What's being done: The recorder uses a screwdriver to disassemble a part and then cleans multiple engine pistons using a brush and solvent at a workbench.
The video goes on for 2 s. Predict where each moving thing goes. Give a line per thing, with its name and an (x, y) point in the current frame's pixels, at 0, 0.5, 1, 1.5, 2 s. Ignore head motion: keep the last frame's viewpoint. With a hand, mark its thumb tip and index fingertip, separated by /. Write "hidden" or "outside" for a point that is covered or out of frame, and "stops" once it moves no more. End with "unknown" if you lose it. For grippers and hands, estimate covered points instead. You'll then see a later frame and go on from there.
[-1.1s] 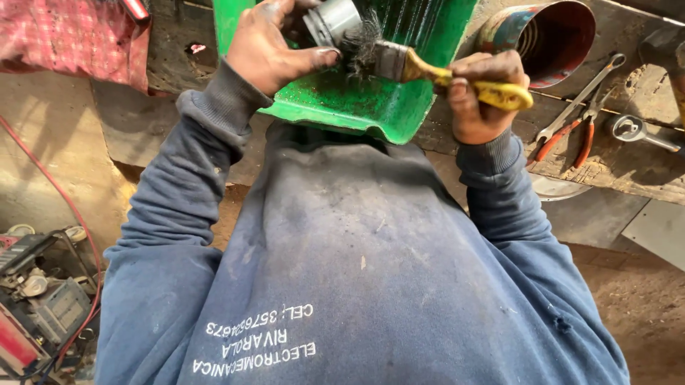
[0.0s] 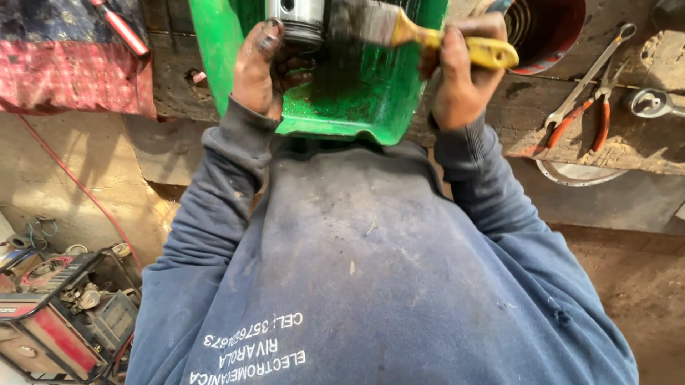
silver metal engine piston: (296, 18) (288, 12) (303, 32) (302, 40) (320, 68)
yellow-handled paintbrush: (424, 36) (401, 46) (400, 43) (430, 55) outside
left hand: (276, 30)/(290, 32) (272, 35)/(284, 22) (301, 62)/(283, 35) (295, 77)/(271, 13) (289, 81)/(299, 59)
right hand: (450, 40)/(458, 35) (409, 82)/(443, 79) (448, 33)/(457, 28) (445, 57)/(456, 43) outside

